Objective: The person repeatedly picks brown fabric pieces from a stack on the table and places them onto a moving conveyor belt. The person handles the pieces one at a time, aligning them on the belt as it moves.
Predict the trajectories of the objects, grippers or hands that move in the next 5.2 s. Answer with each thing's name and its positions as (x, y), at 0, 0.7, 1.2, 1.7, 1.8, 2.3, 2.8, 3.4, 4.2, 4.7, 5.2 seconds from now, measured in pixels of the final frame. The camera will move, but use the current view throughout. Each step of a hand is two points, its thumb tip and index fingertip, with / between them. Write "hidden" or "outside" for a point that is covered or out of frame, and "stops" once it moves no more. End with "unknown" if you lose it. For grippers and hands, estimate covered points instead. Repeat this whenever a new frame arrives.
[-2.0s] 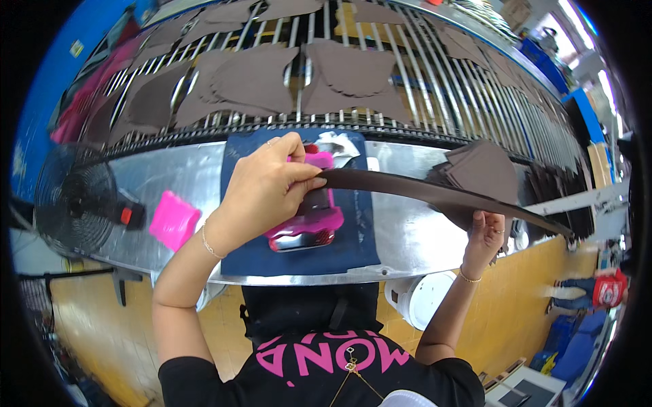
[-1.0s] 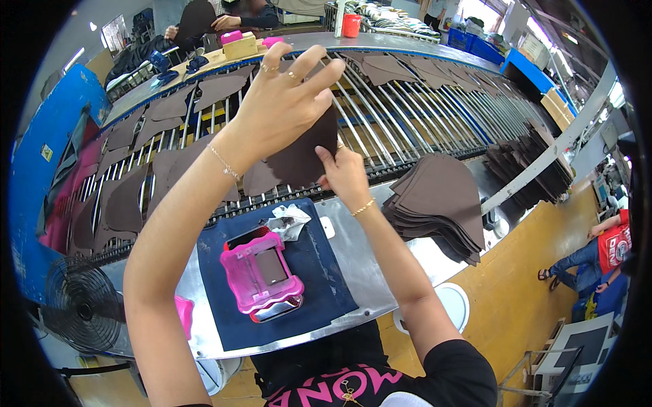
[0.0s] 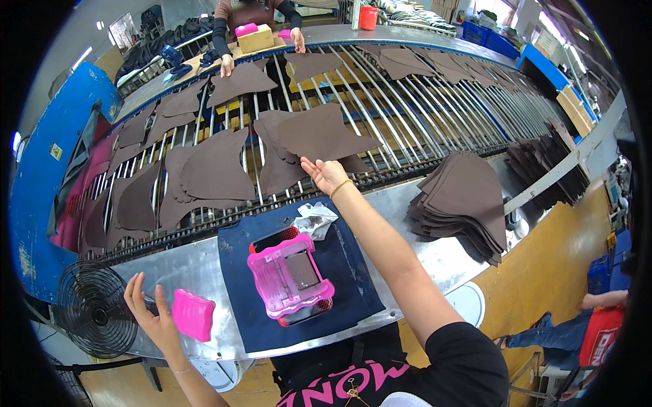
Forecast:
brown fabric piece: (321, 134) (325, 134) (288, 153) stops
brown fabric piece: (471, 189) (471, 189) (471, 189) (471, 189) (471, 189) (472, 191) (477, 188) (383, 110) (220, 187) (349, 224) (427, 175)
left hand: (155, 288)/(142, 275) (161, 293)/(148, 279) (162, 293)/(150, 280) (175, 284)/(171, 268) (185, 281)/(182, 266) (193, 292)/(184, 278) (198, 291)/(189, 276) (233, 265)/(213, 238) (124, 300)/(119, 291) (240, 272)/(236, 267) (325, 236)/(322, 226)
right hand: (318, 159)/(313, 149) (317, 159)/(312, 149) (320, 153)/(314, 168) (493, 221)/(506, 221) (492, 218)/(506, 220) (494, 219)/(510, 217) (505, 221)/(517, 212) (478, 184)/(478, 171) (300, 257)/(297, 246) (395, 242)/(395, 239) (483, 206)/(482, 203)

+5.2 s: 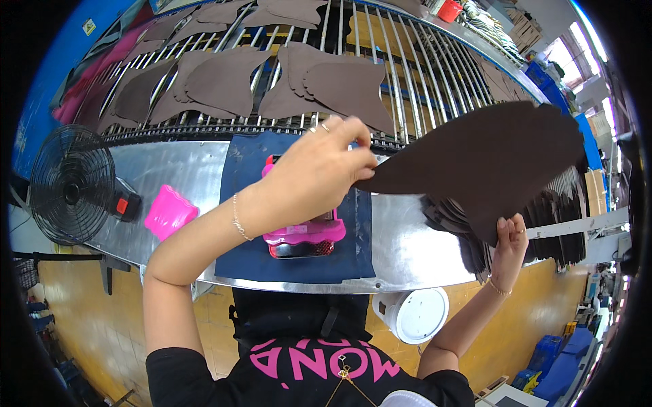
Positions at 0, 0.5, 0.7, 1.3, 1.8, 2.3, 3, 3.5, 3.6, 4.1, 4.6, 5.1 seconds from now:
brown fabric piece: (484, 158) (462, 92) (432, 97) (413, 104) (413, 104) (411, 104) stops
brown fabric piece: (490, 199) (490, 199) (490, 199) (490, 199) (490, 199) (490, 199) (490, 199) (490, 199) (490, 199) (492, 203) (446, 95) (287, 84)
left hand: (362, 173)/(365, 161) (228, 164)/(227, 141) (186, 184)/(183, 165) (200, 189)/(197, 170) (198, 196)/(197, 179) (201, 201)/(198, 188) (201, 206)/(199, 194) (210, 198)/(211, 189) (212, 198)/(213, 189) (203, 211)/(202, 201) (241, 159)/(241, 138) (116, 167)/(120, 155)
right hand: (500, 219)/(500, 216) (442, 125)/(450, 117) (417, 119)/(423, 111) (427, 127)/(428, 128) (441, 130)/(440, 130) (446, 118)/(440, 120) (463, 112)/(462, 110) (494, 237)/(502, 246) (492, 236)/(501, 244) (497, 240)/(509, 240) (491, 184)/(488, 173) (321, 180)/(328, 160)

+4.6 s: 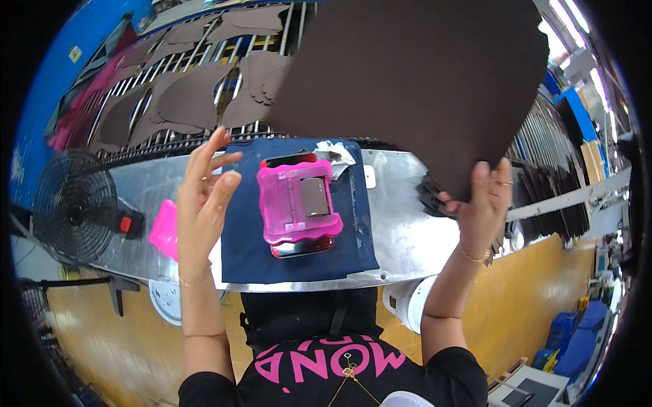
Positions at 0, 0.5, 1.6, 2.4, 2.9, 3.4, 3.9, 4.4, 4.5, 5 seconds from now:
brown fabric piece: (418, 76) (270, 89) (454, 115) (387, 100) stops
brown fabric piece: hidden (482, 180) (482, 180) (482, 180) (482, 180) (484, 182) (447, 67) (242, 98) (239, 98) (341, 158)
left hand: (231, 166)/(230, 145) (113, 185)/(116, 174) (342, 179)/(339, 160) (192, 206)/(182, 184) (198, 200)/(190, 178) (205, 203)/(197, 182) (243, 172)/(231, 142) (120, 190)/(118, 174) (120, 192)/(115, 176) (215, 199)/(210, 192)
right hand: (482, 163)/(478, 153) (312, 178)/(317, 157) (489, 167)/(487, 155) (431, 120)/(438, 112) (497, 211)/(507, 217) (505, 220)/(516, 221) (507, 175)/(501, 172) (315, 179)/(320, 164) (310, 180)/(315, 169) (386, 196)/(385, 191)

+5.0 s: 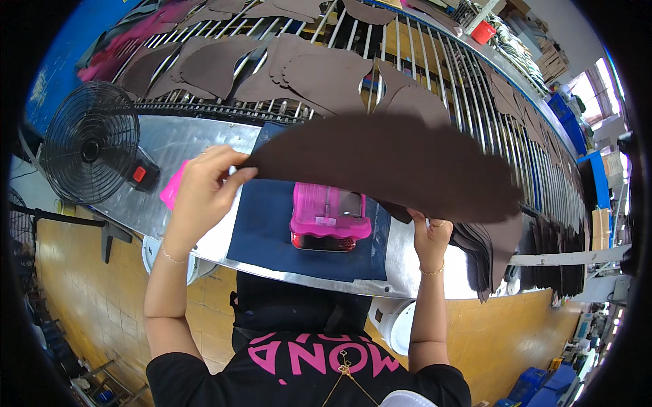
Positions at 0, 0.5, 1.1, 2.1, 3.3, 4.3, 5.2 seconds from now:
brown fabric piece: (382, 165) (488, 195) (523, 137) (450, 92) (389, 90) stops
left hand: (250, 172)/(246, 164) (362, 187)/(361, 177) (508, 31)/(507, 25) (317, 157)/(322, 125) (304, 222)/(302, 204) (244, 201)/(245, 197) (249, 198)/(244, 200)
right hand: (410, 211)/(411, 207) (500, 240)/(502, 237) (531, 197)/(530, 197) (451, 135)/(463, 127) (446, 145)/(436, 148) (500, 249)/(509, 253) (500, 268)/(514, 273)

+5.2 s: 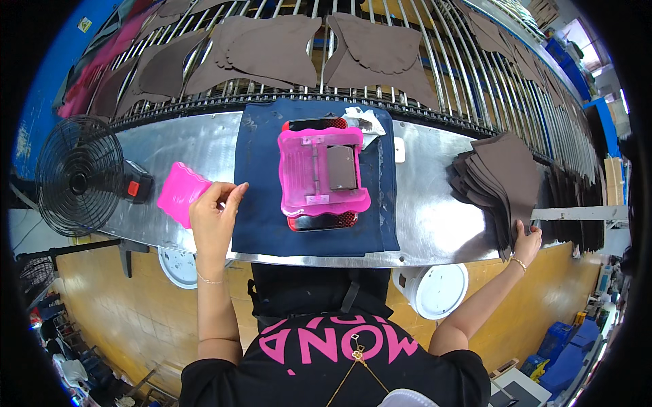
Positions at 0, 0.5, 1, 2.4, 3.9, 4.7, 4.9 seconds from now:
left hand: (242, 187)/(238, 190) (237, 179)/(234, 173) (280, 148)/(285, 128) (288, 133)/(294, 128) (282, 138)/(291, 131) (281, 143)/(286, 140) (281, 147)/(279, 147)

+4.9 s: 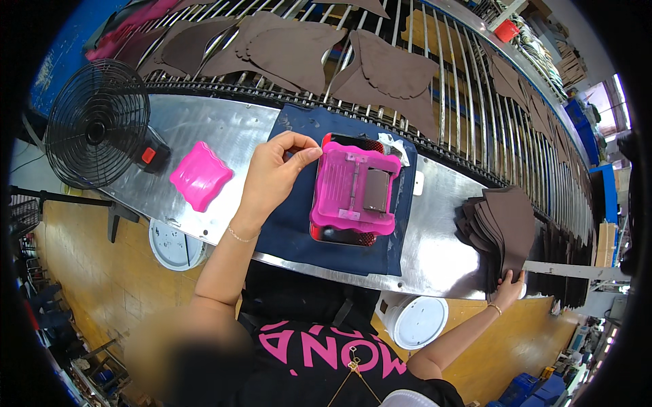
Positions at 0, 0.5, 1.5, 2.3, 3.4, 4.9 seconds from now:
brown fabric piece: (512, 222) (512, 222) (512, 222) (512, 222) (512, 222) (511, 86)
left hand: (318, 153)/(315, 152) (288, 164)/(283, 163) (293, 137)/(292, 132) (313, 163)/(314, 157) (326, 245)/(325, 118) (304, 116)/(268, 28)
right hand: (511, 270)/(522, 269) (511, 267)/(522, 267) (512, 268)/(524, 267) (512, 268)/(523, 267) (513, 268)/(524, 267) (545, 197)/(549, 190)

